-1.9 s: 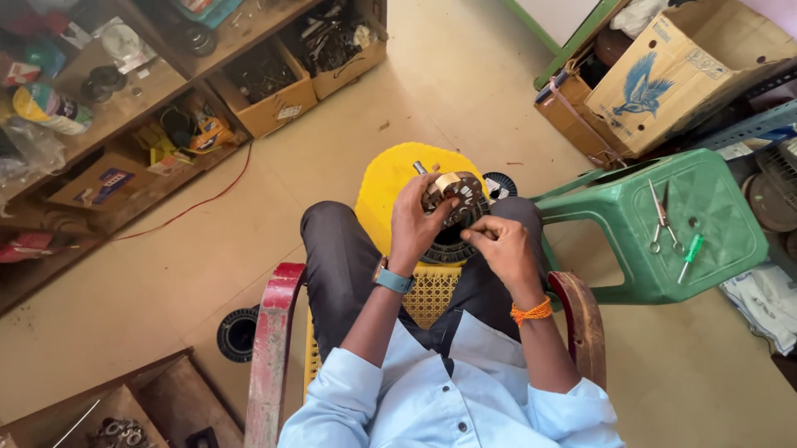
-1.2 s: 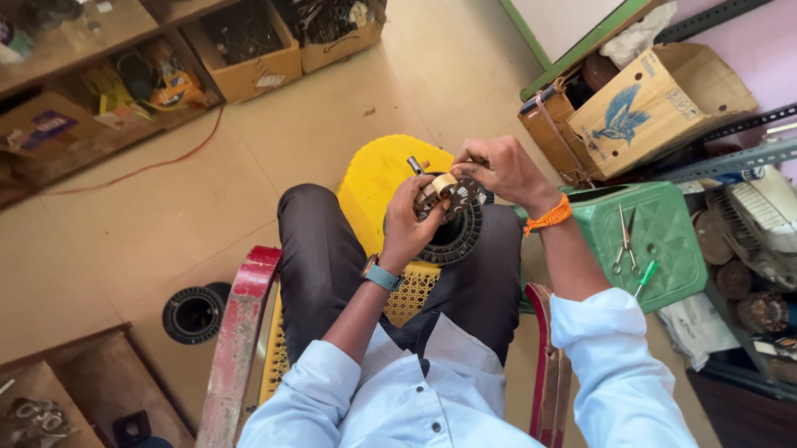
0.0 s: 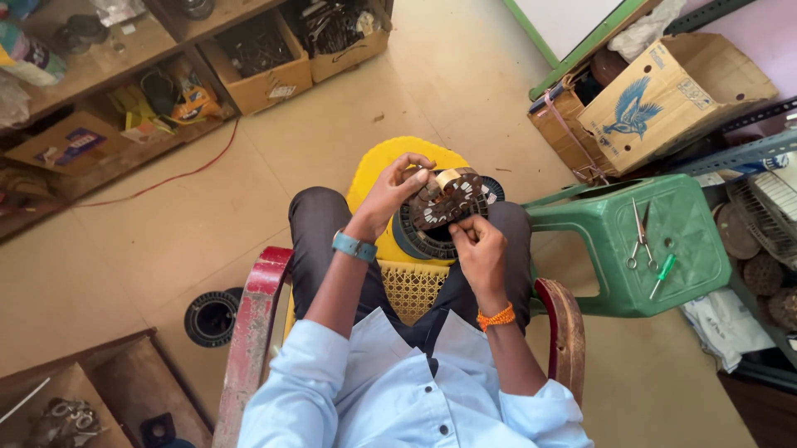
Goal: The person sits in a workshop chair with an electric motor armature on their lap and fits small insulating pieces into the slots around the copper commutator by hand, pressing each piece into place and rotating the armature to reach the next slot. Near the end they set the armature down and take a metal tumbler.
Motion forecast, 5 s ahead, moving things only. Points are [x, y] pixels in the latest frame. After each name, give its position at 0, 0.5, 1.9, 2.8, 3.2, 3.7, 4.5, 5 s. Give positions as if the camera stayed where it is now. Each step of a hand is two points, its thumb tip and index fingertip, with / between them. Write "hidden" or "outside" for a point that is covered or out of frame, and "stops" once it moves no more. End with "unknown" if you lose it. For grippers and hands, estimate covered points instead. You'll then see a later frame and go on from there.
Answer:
left hand: [430, 180]/[429, 169] [453, 204]/[433, 181] [451, 201]/[434, 190] [435, 175]/[436, 154] [432, 179]/[427, 141] [430, 188]/[431, 164] [451, 198]/[435, 179] [423, 175]/[414, 153]
right hand: [455, 225]/[458, 232] [494, 182]/[500, 183] [458, 168]/[463, 161] [426, 158]/[435, 150] [462, 204]/[463, 193] [458, 228]/[458, 229] [454, 156]/[462, 154] [426, 159]/[430, 147]

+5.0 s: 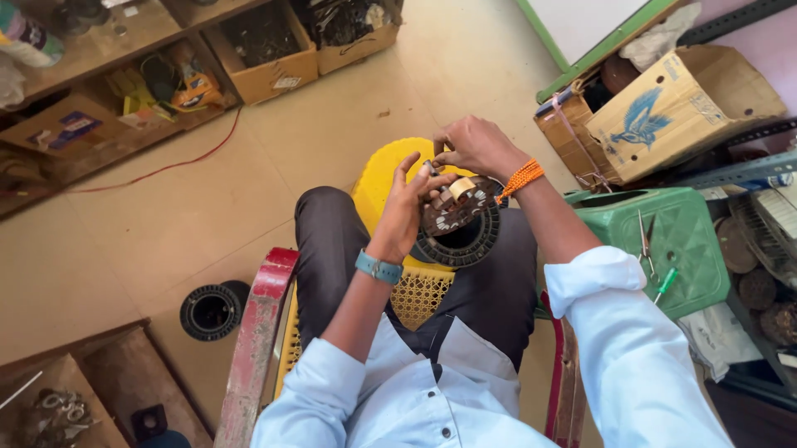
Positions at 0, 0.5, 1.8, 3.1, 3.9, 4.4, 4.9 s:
left hand: [434, 178]/[424, 155] [435, 190]/[439, 187] [465, 206]/[443, 177] [461, 203]/[445, 180] [465, 204]/[448, 192] [446, 178]/[440, 161] [442, 182]/[443, 173]
right hand: [436, 161]/[440, 148] [462, 218]/[472, 221] [448, 164]/[455, 154] [485, 220]/[490, 224] [453, 161]/[465, 152] [440, 155]/[448, 147] [467, 204]/[477, 208]

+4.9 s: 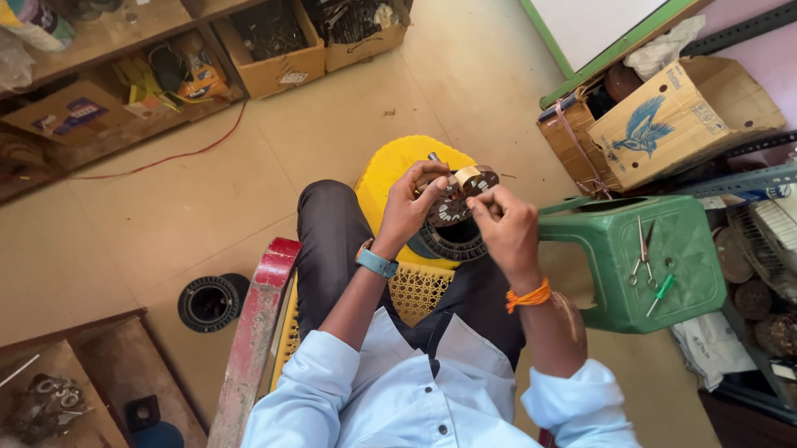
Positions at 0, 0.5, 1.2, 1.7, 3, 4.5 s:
left hand: [446, 181]/[447, 171] [462, 194]/[443, 180] [463, 202]/[446, 188] [442, 175]/[444, 159] [457, 198]/[441, 182] [463, 200]/[447, 189]
right hand: [470, 203]/[479, 207] [498, 208]/[503, 207] [482, 158]/[485, 155] [446, 161]/[449, 155] [493, 194]/[500, 195] [516, 27]/outside

